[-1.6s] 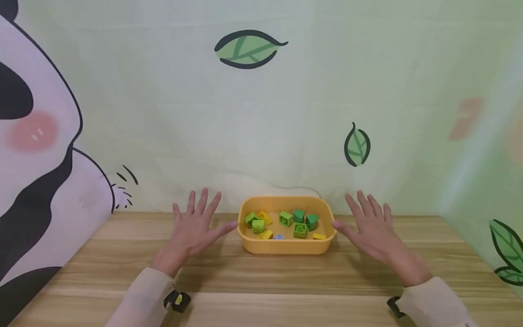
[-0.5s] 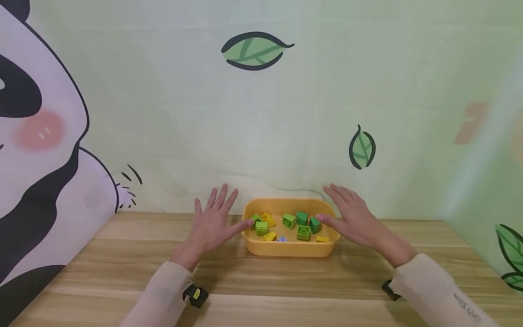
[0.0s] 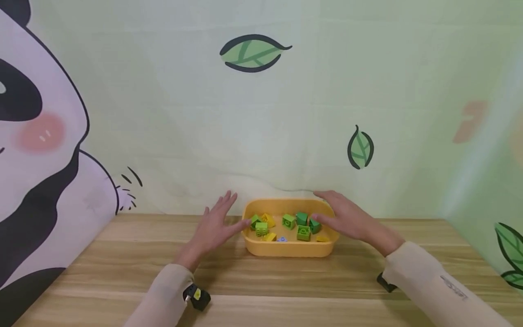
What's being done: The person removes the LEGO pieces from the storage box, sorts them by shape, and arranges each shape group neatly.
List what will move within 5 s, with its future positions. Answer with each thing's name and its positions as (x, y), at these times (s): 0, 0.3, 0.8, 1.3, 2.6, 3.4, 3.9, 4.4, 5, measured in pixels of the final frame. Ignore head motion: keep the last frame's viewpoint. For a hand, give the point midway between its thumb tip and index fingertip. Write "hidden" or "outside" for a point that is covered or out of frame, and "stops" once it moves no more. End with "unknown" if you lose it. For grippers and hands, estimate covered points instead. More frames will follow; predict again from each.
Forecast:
light green square LEGO brick: (304, 233) (304, 233) (304, 233) (304, 233) (301, 232) (298, 216) (296, 219) (289, 222) (285, 227)
right hand: (306, 202) (301, 206) (294, 218) (292, 222) (289, 222) (287, 212) (285, 215) (283, 219) (277, 223)

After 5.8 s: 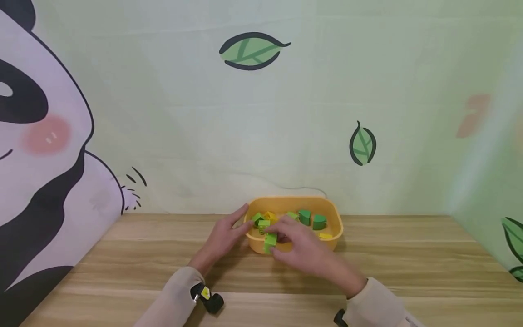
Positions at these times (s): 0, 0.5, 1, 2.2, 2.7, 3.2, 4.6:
light green square LEGO brick: (270, 243) (262, 254) (260, 260) (261, 274) stops
right hand: (263, 235) (257, 246) (254, 251) (257, 264) stops

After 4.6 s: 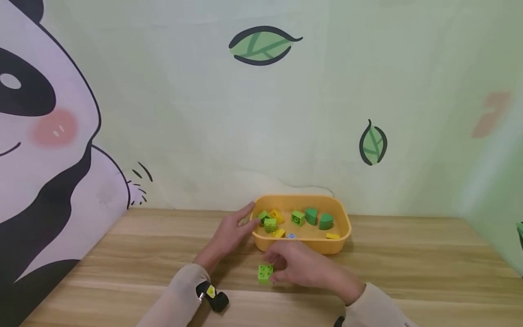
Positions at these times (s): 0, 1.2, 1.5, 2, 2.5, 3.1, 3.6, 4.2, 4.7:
right hand: (262, 262) (269, 210) (267, 211) (266, 213) (267, 217) (267, 219) (267, 218) (265, 222) (265, 222)

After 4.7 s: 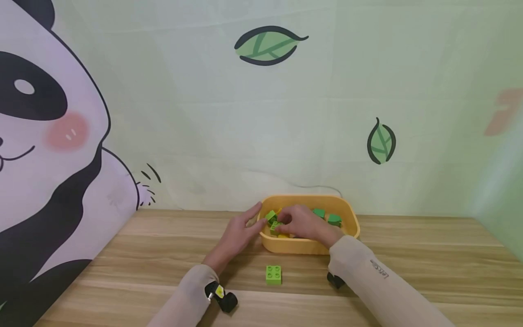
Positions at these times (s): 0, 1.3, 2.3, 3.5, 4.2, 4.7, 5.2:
light green square LEGO brick: (275, 228) (287, 221) (296, 246) (297, 270) (297, 274) stops
right hand: (272, 222) (283, 217) (290, 239) (292, 262) (292, 265) (291, 264) (290, 252)

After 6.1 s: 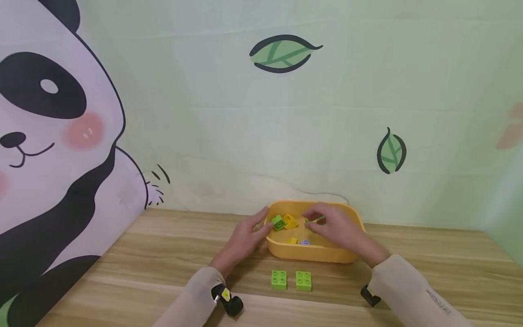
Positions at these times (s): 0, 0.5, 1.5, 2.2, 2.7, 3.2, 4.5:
light green square LEGO brick: (311, 224) (311, 224) (310, 226) (310, 229) (312, 217) (314, 217) (325, 253)
right hand: (298, 218) (300, 214) (302, 222) (302, 225) (304, 213) (307, 213) (319, 248)

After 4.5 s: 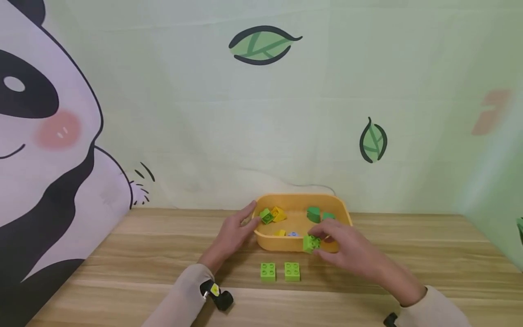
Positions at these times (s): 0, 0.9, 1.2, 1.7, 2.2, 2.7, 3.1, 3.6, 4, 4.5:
light green square LEGO brick: (311, 243) (315, 262) (316, 265) (318, 273) stops
right hand: (305, 239) (305, 256) (305, 260) (306, 264) (306, 265) (307, 266) (307, 261) (309, 253) (310, 244) (308, 231)

